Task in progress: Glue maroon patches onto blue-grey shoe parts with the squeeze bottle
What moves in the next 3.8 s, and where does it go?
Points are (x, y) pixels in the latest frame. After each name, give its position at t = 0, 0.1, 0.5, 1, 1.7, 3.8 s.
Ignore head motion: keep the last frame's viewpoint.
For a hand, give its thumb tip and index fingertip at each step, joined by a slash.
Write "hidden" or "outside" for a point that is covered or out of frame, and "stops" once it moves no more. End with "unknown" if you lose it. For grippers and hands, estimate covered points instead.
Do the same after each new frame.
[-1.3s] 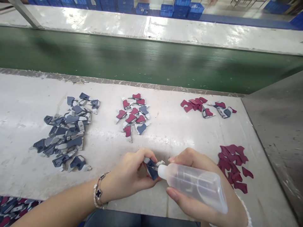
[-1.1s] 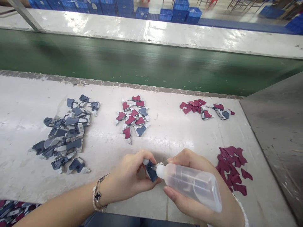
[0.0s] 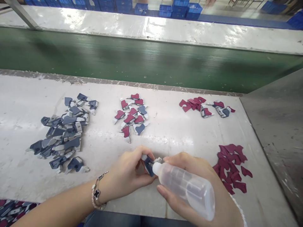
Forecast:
clear plastic squeeze bottle: (186, 187) (186, 188) (186, 186) (189, 191) (192, 183) (167, 151)
blue-grey shoe part: (150, 166) (150, 166) (150, 166) (150, 162) (151, 164) (144, 152)
left hand: (156, 175)/(152, 160) (155, 177)/(151, 160) (154, 176)/(152, 160) (154, 171)/(151, 157) (156, 173)/(152, 160) (153, 160)/(151, 151)
right hand: (161, 182)/(170, 175) (160, 183)/(170, 177) (162, 182)/(168, 173) (166, 188)/(176, 185) (167, 179)/(174, 174) (163, 159)/(172, 145)

